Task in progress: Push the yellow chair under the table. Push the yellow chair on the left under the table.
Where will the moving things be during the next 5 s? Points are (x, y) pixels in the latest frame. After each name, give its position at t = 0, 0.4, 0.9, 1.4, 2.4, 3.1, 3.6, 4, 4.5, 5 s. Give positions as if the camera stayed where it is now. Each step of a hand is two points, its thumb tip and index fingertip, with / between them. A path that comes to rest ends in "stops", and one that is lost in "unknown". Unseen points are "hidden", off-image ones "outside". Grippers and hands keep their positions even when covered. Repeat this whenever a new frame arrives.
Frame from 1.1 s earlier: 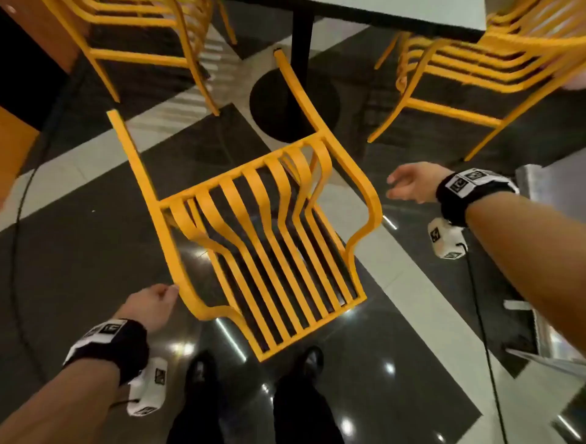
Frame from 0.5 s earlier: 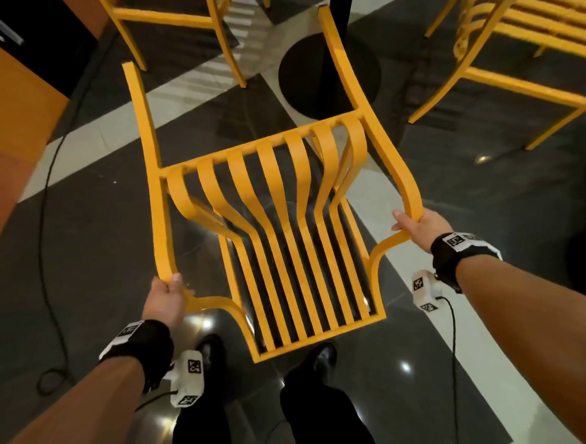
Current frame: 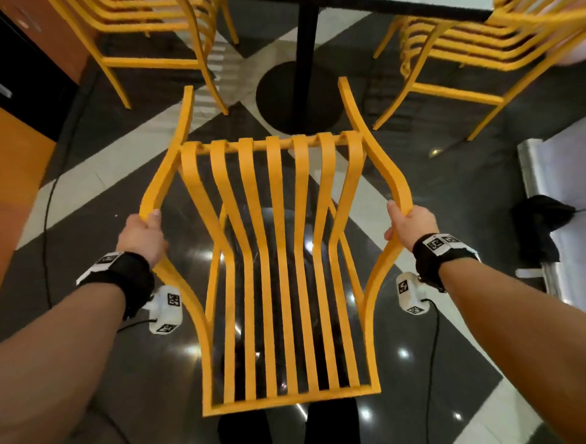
yellow slatted armchair: (281, 249) (248, 259) (263, 248) (267, 242) (275, 115) (288, 94) (296, 76) (299, 75) (258, 65) (258, 65)
left hand: (154, 209)/(150, 225) (143, 240)/(129, 216) (195, 365)/(187, 362) (203, 358)/(195, 369) (167, 138)/(175, 135) (189, 100)/(196, 98) (221, 59)/(224, 56) (226, 49)/(227, 46) unknown
right hand: (390, 202)/(387, 231) (382, 182)/(383, 213) (393, 154)/(395, 176) (365, 212)/(395, 185) (334, 154)/(347, 168) (384, 102)/(382, 128) (398, 72)/(397, 79) (398, 67)/(396, 68) unknown

